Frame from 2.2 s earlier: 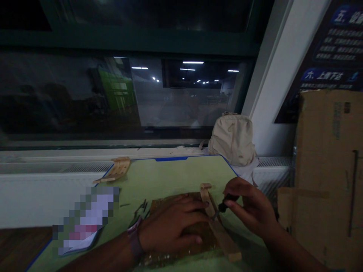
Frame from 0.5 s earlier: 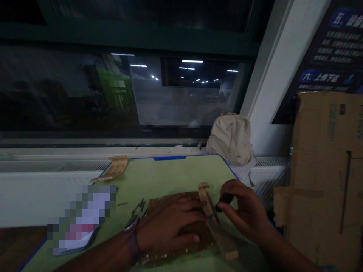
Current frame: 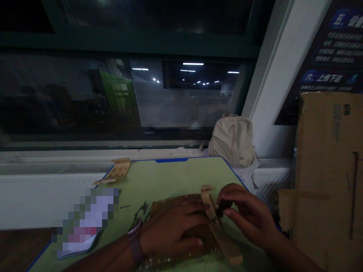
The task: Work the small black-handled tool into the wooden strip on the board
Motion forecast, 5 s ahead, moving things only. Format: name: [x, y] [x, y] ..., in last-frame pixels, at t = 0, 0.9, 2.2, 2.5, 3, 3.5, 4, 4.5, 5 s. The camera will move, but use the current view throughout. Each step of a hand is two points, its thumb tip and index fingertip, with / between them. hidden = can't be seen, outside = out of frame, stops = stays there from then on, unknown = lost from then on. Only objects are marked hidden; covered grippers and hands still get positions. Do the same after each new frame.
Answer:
small black-handled screwdriver: [221, 209] [220, 204] [221, 204] [220, 205] [221, 205] [219, 202] [225, 205] [222, 205] [220, 206]
right hand: [224, 208]/[219, 200] [225, 203]/[216, 183] [224, 199]/[217, 184] [225, 196]/[221, 186] [224, 200]/[224, 193] [223, 200]/[217, 185] [223, 196]/[232, 193] [230, 197]/[230, 192] [228, 200]/[223, 193]

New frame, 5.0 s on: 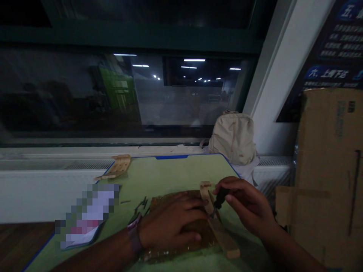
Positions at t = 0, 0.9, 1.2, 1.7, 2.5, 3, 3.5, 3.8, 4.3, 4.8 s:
right hand: [227, 194]/[222, 188] [225, 194]/[221, 187] [229, 193]/[216, 185] [227, 196]/[221, 188] [228, 193]/[220, 186] [229, 197]/[225, 191] [225, 195]/[225, 189] [224, 196]/[222, 190] [231, 197]/[229, 194] [227, 195]/[221, 189]

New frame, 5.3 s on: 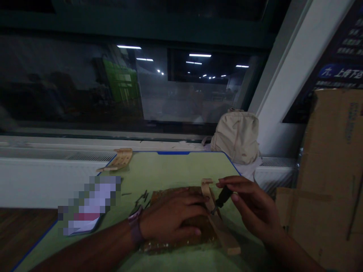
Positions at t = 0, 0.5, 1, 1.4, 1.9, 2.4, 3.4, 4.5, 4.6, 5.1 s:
right hand: [232, 195]/[227, 190] [229, 194]/[226, 189] [229, 188]/[224, 185] [226, 191]/[225, 184] [229, 189]/[229, 185] [227, 192]/[227, 188] [227, 193]/[218, 184] [228, 197]/[225, 186] [235, 195]/[226, 189] [231, 193]/[223, 184]

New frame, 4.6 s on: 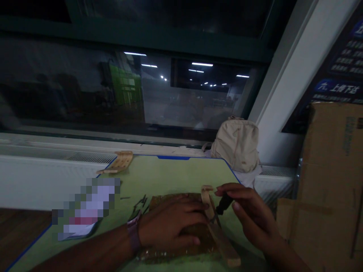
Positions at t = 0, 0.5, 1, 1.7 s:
right hand: [235, 204]/[227, 197] [231, 201]/[224, 192] [233, 196]/[229, 193] [231, 202]/[227, 193]

